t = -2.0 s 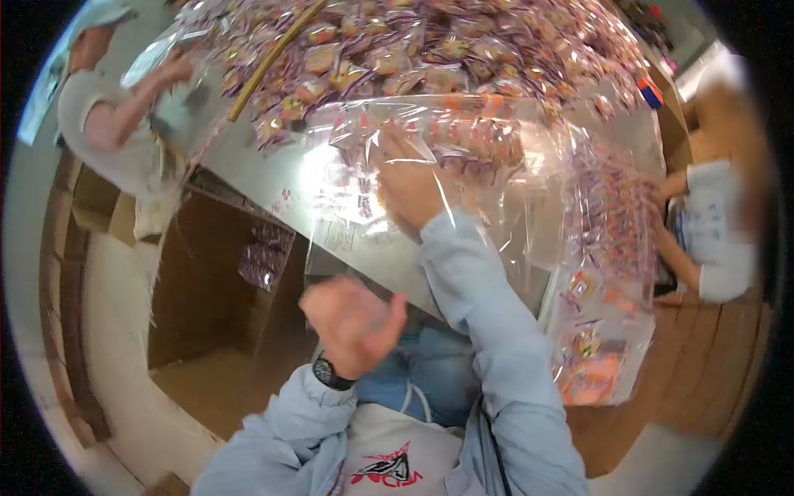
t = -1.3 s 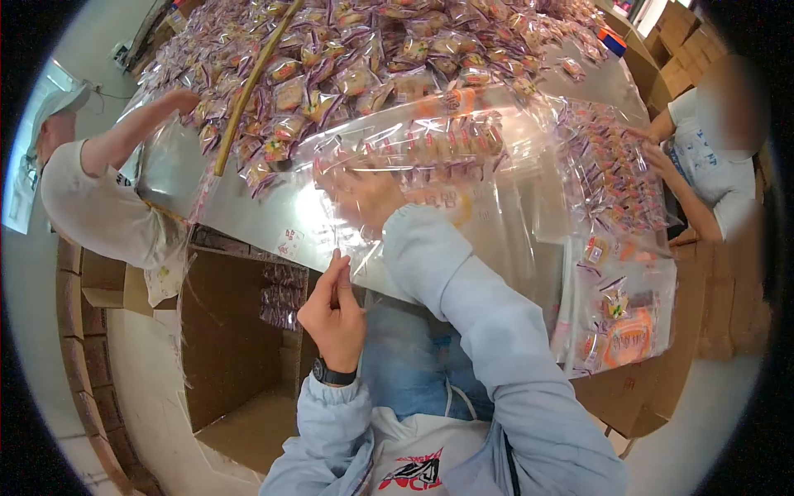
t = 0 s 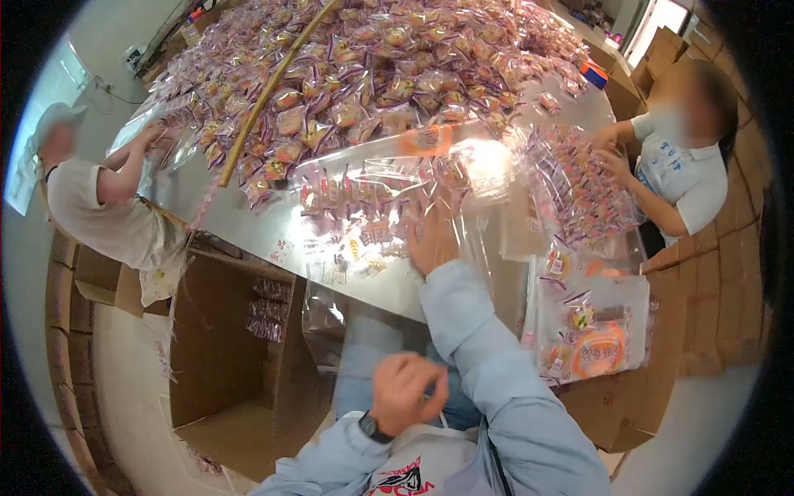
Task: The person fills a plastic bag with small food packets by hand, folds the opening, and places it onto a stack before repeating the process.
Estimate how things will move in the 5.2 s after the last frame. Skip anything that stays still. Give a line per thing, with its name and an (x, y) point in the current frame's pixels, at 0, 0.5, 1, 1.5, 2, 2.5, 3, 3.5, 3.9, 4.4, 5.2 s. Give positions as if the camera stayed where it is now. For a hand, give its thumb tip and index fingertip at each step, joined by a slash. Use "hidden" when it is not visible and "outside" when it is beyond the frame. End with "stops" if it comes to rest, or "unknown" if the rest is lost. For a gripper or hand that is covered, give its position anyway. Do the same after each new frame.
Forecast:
clear plastic bag with orange logo: (391, 221) (411, 232) (414, 234) (414, 235) (420, 244) (422, 243) (424, 245) (424, 243) (425, 240) (424, 249) (434, 257)
row of purple-edged snack packets: (382, 190) (394, 189) (393, 192) (392, 193) (410, 194) (409, 194) (414, 197) (416, 196) (413, 189) (418, 197) (428, 212)
left hand: (431, 377)/(430, 362) (435, 244)/(436, 212) (450, 215)/(440, 189) (443, 200)/(438, 176) (417, 212)/(409, 182) (403, 199)/(403, 176) (411, 216)/(415, 193) (417, 211)/(431, 192) (419, 206)/(424, 180) (384, 225)/(356, 188) (385, 214)/(370, 184)
right hand: (409, 227)/(420, 198) (467, 287)/(468, 265) (473, 279)/(471, 269) (471, 298)/(466, 285) (488, 290)/(484, 275) (497, 304)/(490, 289) (500, 303)/(495, 287) (495, 311)/(487, 294) (500, 317)/(492, 299) (502, 315)/(493, 301) (503, 327)/(492, 314)

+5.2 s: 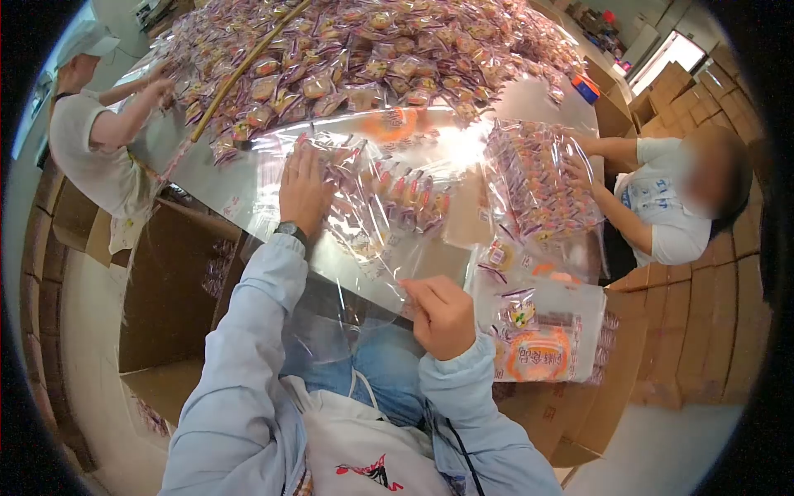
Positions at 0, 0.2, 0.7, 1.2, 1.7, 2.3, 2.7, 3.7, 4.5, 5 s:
clear plastic bag with orange logo: (362, 223) (367, 224) (368, 229) (372, 231) (357, 217) (357, 211) (361, 208) (359, 196) (368, 186) (365, 187)
row of purple-edged snack packets: (372, 184) (380, 184) (384, 189) (382, 191) (374, 185) (369, 174) (372, 171) (378, 159) stops
left hand: (331, 181)/(319, 151) (336, 185)/(331, 152) (325, 174)/(335, 144) (338, 192)/(348, 155) (340, 189)/(351, 157) (349, 189)/(353, 157) (356, 194)/(374, 162) (374, 187)/(397, 162) (396, 172)/(404, 150) (369, 182)/(376, 154)
right hand: (418, 301)/(405, 283) (441, 296)/(426, 277) (447, 288)/(433, 267) (323, 370)/(314, 334) (357, 198)/(384, 169) (368, 185)/(371, 163) (387, 188)/(387, 167) (400, 209)/(415, 175) (400, 212)/(409, 182) (394, 215)/(398, 182)

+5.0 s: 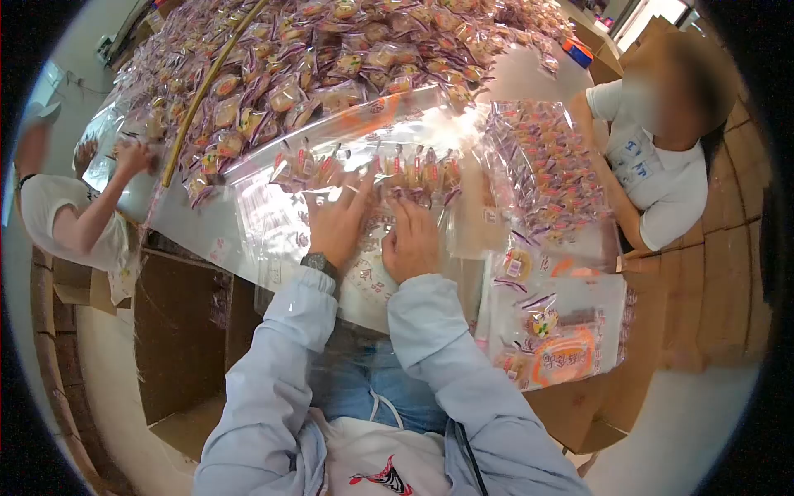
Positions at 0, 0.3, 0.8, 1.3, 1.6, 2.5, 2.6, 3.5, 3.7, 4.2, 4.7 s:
clear plastic bag with orange logo: (357, 211) (357, 208) (353, 210) (354, 202) (356, 199) (337, 202) (337, 201) (332, 204) (335, 201) (333, 208) (337, 221)
row of purple-edged snack packets: (368, 171) (370, 165) (379, 166) (369, 160) (369, 156) (364, 156) (363, 155) (353, 158) (354, 154) (342, 172) (341, 187)
left hand: (361, 204)/(364, 171) (369, 179)/(365, 149) (359, 173)/(369, 147) (357, 163)/(368, 135) (357, 162)/(362, 133) (289, 272)/(291, 250) (295, 275)/(295, 254) (290, 281)/(289, 264) (288, 276)/(285, 258) (231, 269)/(225, 257) (368, 347)/(361, 321)
right hand: (394, 235)/(393, 200) (390, 236)/(388, 202) (381, 221)/(385, 183) (380, 174)/(383, 145) (374, 176)/(383, 143) (362, 165)/(365, 139) (363, 170)/(365, 139) (336, 185)/(324, 141) (330, 180)/(327, 141) (365, 234)/(363, 205) (380, 236)/(399, 197)

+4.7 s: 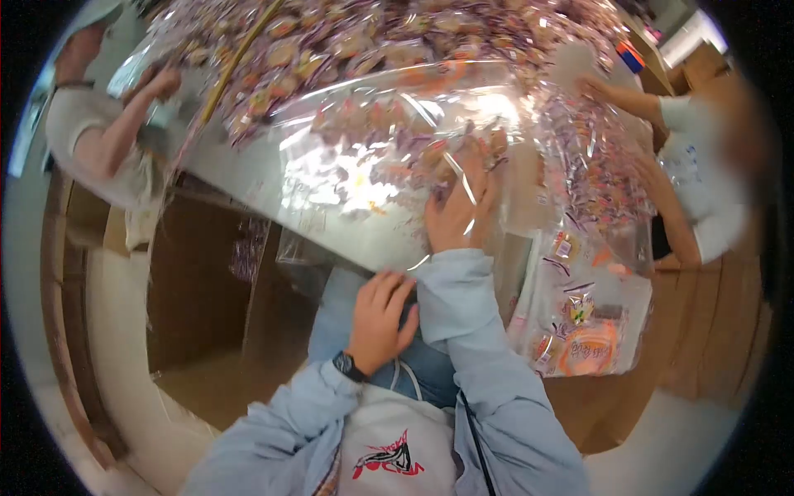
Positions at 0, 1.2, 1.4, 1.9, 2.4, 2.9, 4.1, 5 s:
clear plastic bag with orange logo: (397, 174) (392, 192) (394, 181) (399, 176) (400, 163) (420, 155) (420, 149) (420, 144)
row of purple-edged snack packets: (407, 139) (389, 140) (392, 132) (401, 127) (407, 116) (427, 111) (429, 106) (423, 101)
left hand: (412, 310)/(411, 282) (414, 167)/(417, 146) (411, 156)/(413, 141) (413, 141)/(427, 110) (426, 136)/(426, 106) (431, 124)/(430, 100) (440, 124)/(448, 99) (444, 121)/(456, 103)
right hand: (439, 196)/(467, 158) (424, 178)/(450, 149) (430, 176)/(447, 148) (431, 169)/(453, 140) (445, 151)/(484, 134) (437, 155)/(475, 130) (436, 159)/(466, 129) (443, 170)/(449, 149)

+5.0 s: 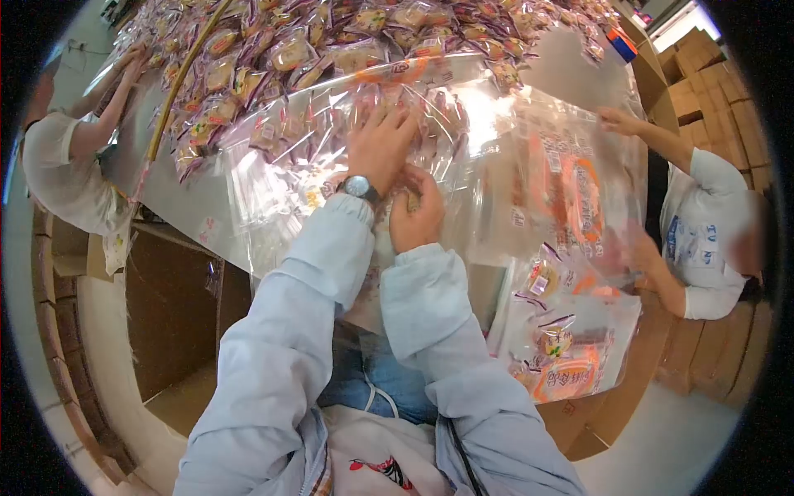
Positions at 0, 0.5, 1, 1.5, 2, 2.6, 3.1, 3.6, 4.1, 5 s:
clear plastic bag with orange logo: (360, 184) (352, 190) (341, 182) (335, 200) (318, 225) (348, 195) (322, 216) (344, 223) (333, 224) (333, 222)
row of purple-edged snack packets: (360, 130) (351, 135) (349, 129) (346, 130) (319, 152) (359, 133) (341, 147) (341, 147) (341, 147) (346, 152)
left hand: (400, 137)/(414, 115) (412, 157)/(423, 116) (412, 150)/(423, 116) (407, 149)/(417, 106) (322, 390)/(340, 370) (333, 134)/(330, 97) (309, 283)/(302, 239) (314, 313)/(318, 286) (287, 304)/(283, 288) (289, 336)/(278, 329)
right hand: (401, 195)/(408, 169) (407, 201)/(451, 155) (448, 191)/(439, 166) (438, 214)/(429, 181) (461, 384)/(433, 355) (389, 130)/(397, 94) (366, 374)/(347, 338) (395, 355)/(399, 320) (380, 359)/(383, 324) (348, 263)/(349, 266)

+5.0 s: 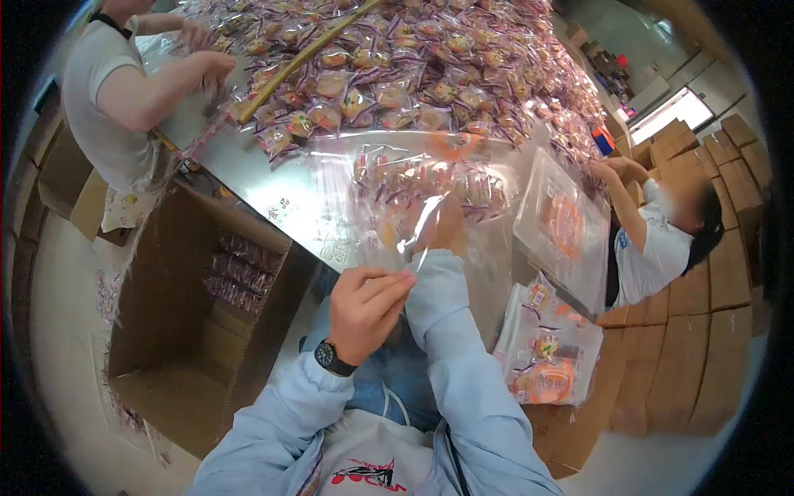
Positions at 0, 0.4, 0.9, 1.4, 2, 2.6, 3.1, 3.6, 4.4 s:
row of purple-edged snack packets: (429, 182) (432, 183) (439, 184) (390, 161) stops
left hand: (403, 292)/(410, 278) (402, 292)/(415, 279) (402, 288)/(415, 274) (358, 286)/(354, 270) (355, 197)/(347, 173) (347, 201)/(340, 171) stops
right hand: (416, 263)/(416, 265) (412, 209)/(414, 196) (407, 211)/(414, 186) (392, 226)/(406, 199) (523, 224)/(528, 192) (413, 62)/(450, 37) (362, 93)/(379, 63) (372, 98)/(378, 63) (375, 101)/(377, 68)

